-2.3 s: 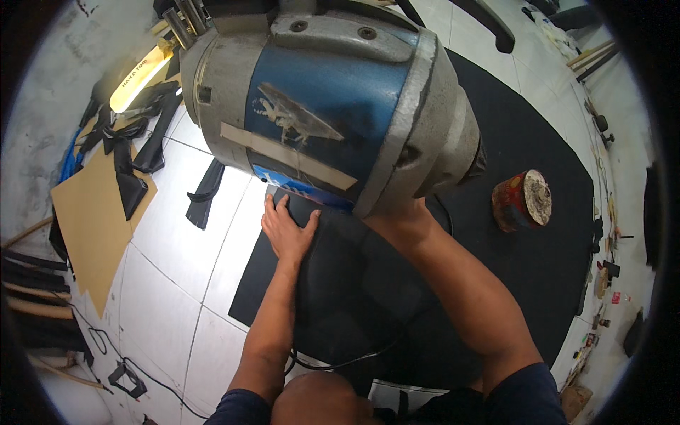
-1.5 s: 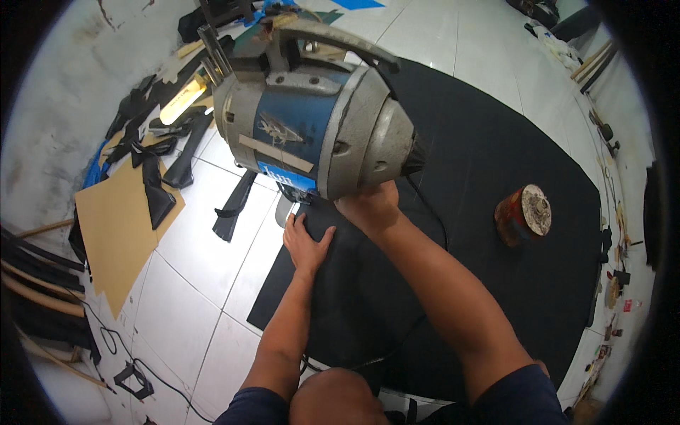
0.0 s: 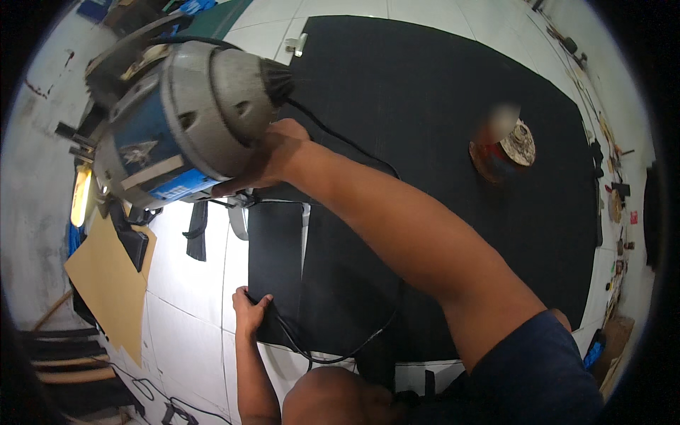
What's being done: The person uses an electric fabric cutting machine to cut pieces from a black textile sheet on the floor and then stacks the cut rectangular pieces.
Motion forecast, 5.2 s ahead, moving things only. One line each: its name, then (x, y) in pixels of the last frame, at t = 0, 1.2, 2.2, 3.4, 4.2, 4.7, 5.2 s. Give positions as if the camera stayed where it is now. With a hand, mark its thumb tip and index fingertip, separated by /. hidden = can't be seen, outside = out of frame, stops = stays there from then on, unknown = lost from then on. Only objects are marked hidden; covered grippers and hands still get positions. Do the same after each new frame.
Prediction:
blue and gray electric fabric cutting machine: (181, 127) (387, 297) stops
black rectangular fabric piece: (275, 268) (267, 273) (571, 360) (513, 390) (542, 384) (540, 384) (524, 382)
left hand: (269, 298)/(248, 289) (256, 312)/(253, 302) (522, 389)/(526, 364) (489, 360)/(485, 346) (519, 355)/(522, 346) (523, 354)/(522, 346) (500, 354)/(500, 347)
right hand: (226, 193)/(238, 153) (463, 285)/(456, 265) (558, 343)/(549, 294) (515, 385)/(515, 381) (518, 390)/(523, 389) (526, 388)/(526, 385) (556, 349)/(554, 350)

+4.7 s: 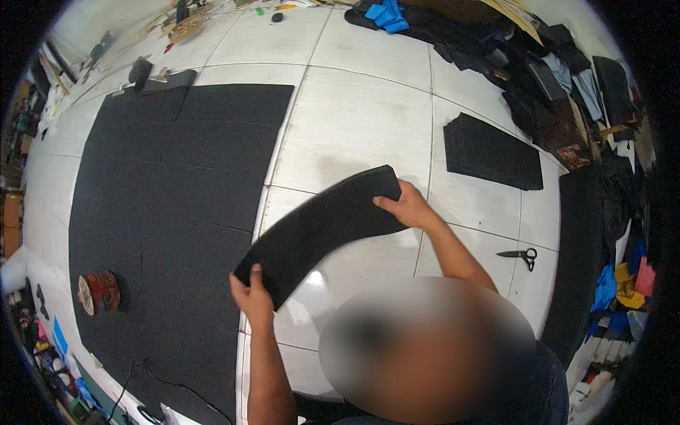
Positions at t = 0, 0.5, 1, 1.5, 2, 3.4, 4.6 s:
black rectangular fabric piece: (319, 227) (333, 244) (323, 259) (330, 241) (332, 243) hidden hidden
black rectangular fabric piece: hidden (234, 102) (214, 123) (232, 103) (290, 86) (330, 248) (335, 243)
left hand: (256, 267)/(251, 263) (279, 276)/(275, 270) (283, 277)/(278, 277) (292, 268)/(283, 266) (291, 267)/(282, 265) (274, 284)/(277, 278) (283, 278)/(263, 279)
right hand: (374, 202)/(375, 194) (316, 138)/(332, 131) (273, 114)/(272, 108) (283, 90)/(283, 94) (353, 69)/(351, 67) (394, 200)/(385, 193) (376, 197)/(387, 185)

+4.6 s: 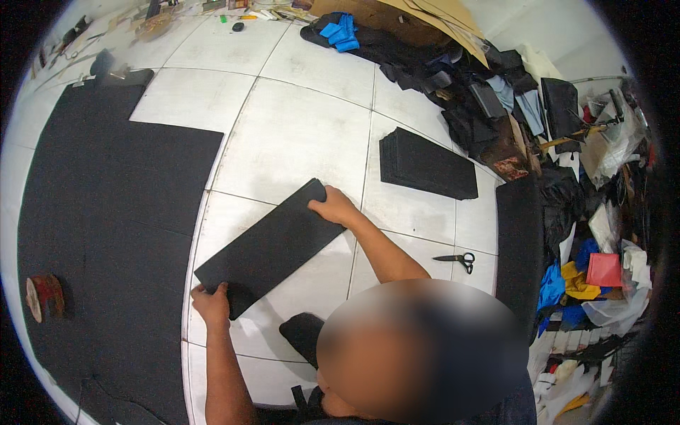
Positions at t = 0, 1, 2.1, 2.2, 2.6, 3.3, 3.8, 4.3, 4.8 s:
black rectangular fabric piece: (272, 249) (288, 259) (349, 200) (393, 191) (444, 158) (427, 167) stops
black rectangular fabric piece: hidden hidden hidden hidden hidden hidden hidden (181, 132) (159, 153)
left hand: (222, 284)/(202, 285) (231, 275)/(223, 264) (292, 208)/(281, 197) (336, 182)/(325, 175) (419, 138)/(408, 140) (405, 145)/(397, 146) (360, 141)/(342, 134) (220, 266)/(206, 259) (230, 267)/(213, 260)
right hand: (311, 205)/(323, 194) (345, 241)/(345, 231) (410, 204)/(416, 197) (445, 193)/(455, 188) (491, 164)/(492, 165) (472, 175)/(468, 177) (482, 171)/(485, 175) (277, 176)/(281, 168) (207, 147)/(216, 148)

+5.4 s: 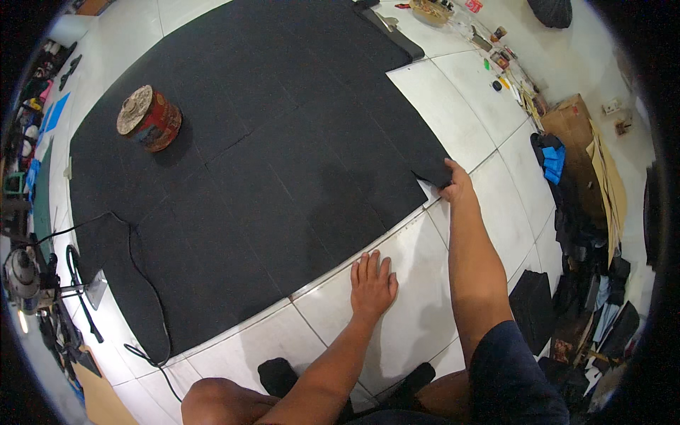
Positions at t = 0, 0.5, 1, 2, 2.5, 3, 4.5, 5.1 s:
black rectangular fabric piece: (409, 133) (416, 133) (429, 116) (479, 214) (471, 238) (471, 238) (471, 238) hidden
black rectangular fabric piece: hidden hidden (367, 164) (367, 164) (367, 164) (367, 154) (473, 241) (471, 240)
left hand: (392, 275)/(387, 259) (389, 276)/(383, 260) (389, 275)/(382, 259) (350, 145)/(339, 111) (350, 166)/(348, 141) (327, 214)/(325, 182) stops
right hand: (445, 157)/(442, 159) (439, 168)/(440, 163) (470, 166)/(470, 166) (489, 281)/(489, 282) (494, 290)/(510, 298) (383, 180)/(407, 168) (497, 271)/(492, 263) (396, 227)/(406, 206)

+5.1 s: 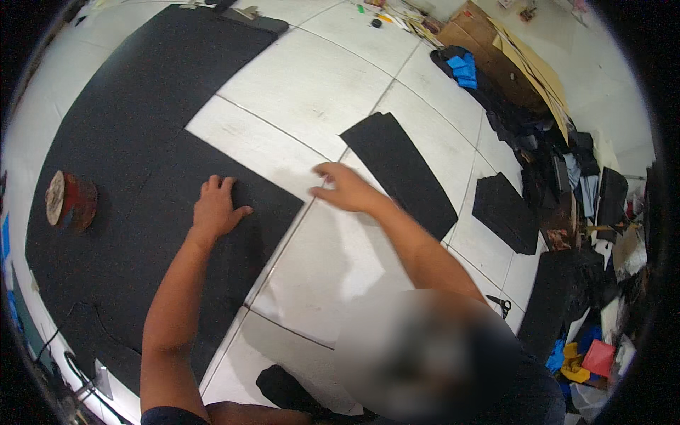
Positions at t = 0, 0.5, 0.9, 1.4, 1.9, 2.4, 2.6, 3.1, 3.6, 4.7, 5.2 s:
black rectangular fabric piece: (244, 191) (228, 185) (233, 185) (412, 161) (402, 179) (402, 178) (402, 178) (402, 178) (402, 178) hidden hidden
black rectangular fabric piece: hidden hidden (212, 244) (212, 244) (212, 244) (196, 238) (190, 242) (195, 247) (366, 208) (413, 187) (415, 178)
left hand: (241, 210)/(228, 181) (211, 238)/(188, 203) (207, 241)/(182, 205) (205, 242)/(181, 205) (208, 238)/(184, 201) (179, 275)/(153, 245) (180, 277)/(152, 245) (176, 281)/(146, 245) (175, 279)/(148, 242) (375, 137)/(347, 124) (372, 129)/(352, 120)
right hand: (312, 193)/(317, 169) (253, 192)/(274, 172) (272, 174)/(271, 164) (453, 175)/(446, 166) (424, 176)/(428, 157) (230, 242)/(241, 219) (224, 242)/(238, 223) (219, 239)/(225, 223) (397, 185)/(386, 166) (442, 236)/(436, 235) (436, 223)/(435, 220)

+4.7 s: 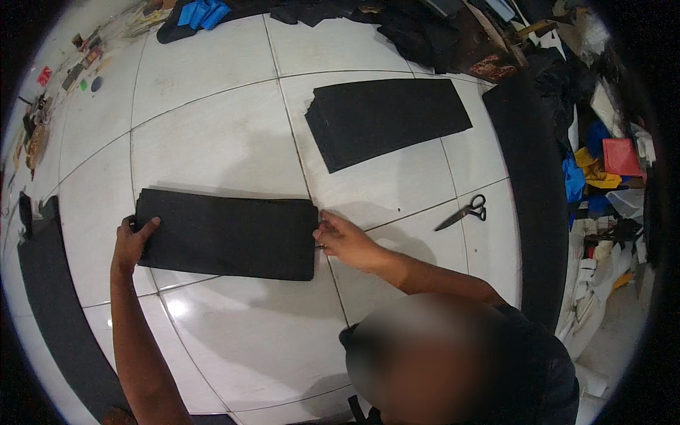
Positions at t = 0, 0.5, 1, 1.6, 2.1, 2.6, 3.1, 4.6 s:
black rectangular fabric piece: (226, 234) (215, 231) (219, 275) (230, 340) (210, 354) (240, 341) (237, 339) (246, 323)
left hand: (160, 220)/(144, 222) (151, 216)/(142, 215) (173, 318)/(175, 315) (218, 384)/(221, 371) (207, 388)/(186, 380) (217, 380)/(189, 364) (215, 384)/(185, 367) (204, 364)/(206, 353)
right hand: (316, 233)/(317, 222) (287, 242)/(291, 225) (245, 216)/(261, 206) (215, 296)/(229, 249) (269, 307)/(266, 264) (296, 292)/(277, 252) (290, 286)/(276, 245) (292, 258)/(289, 231)

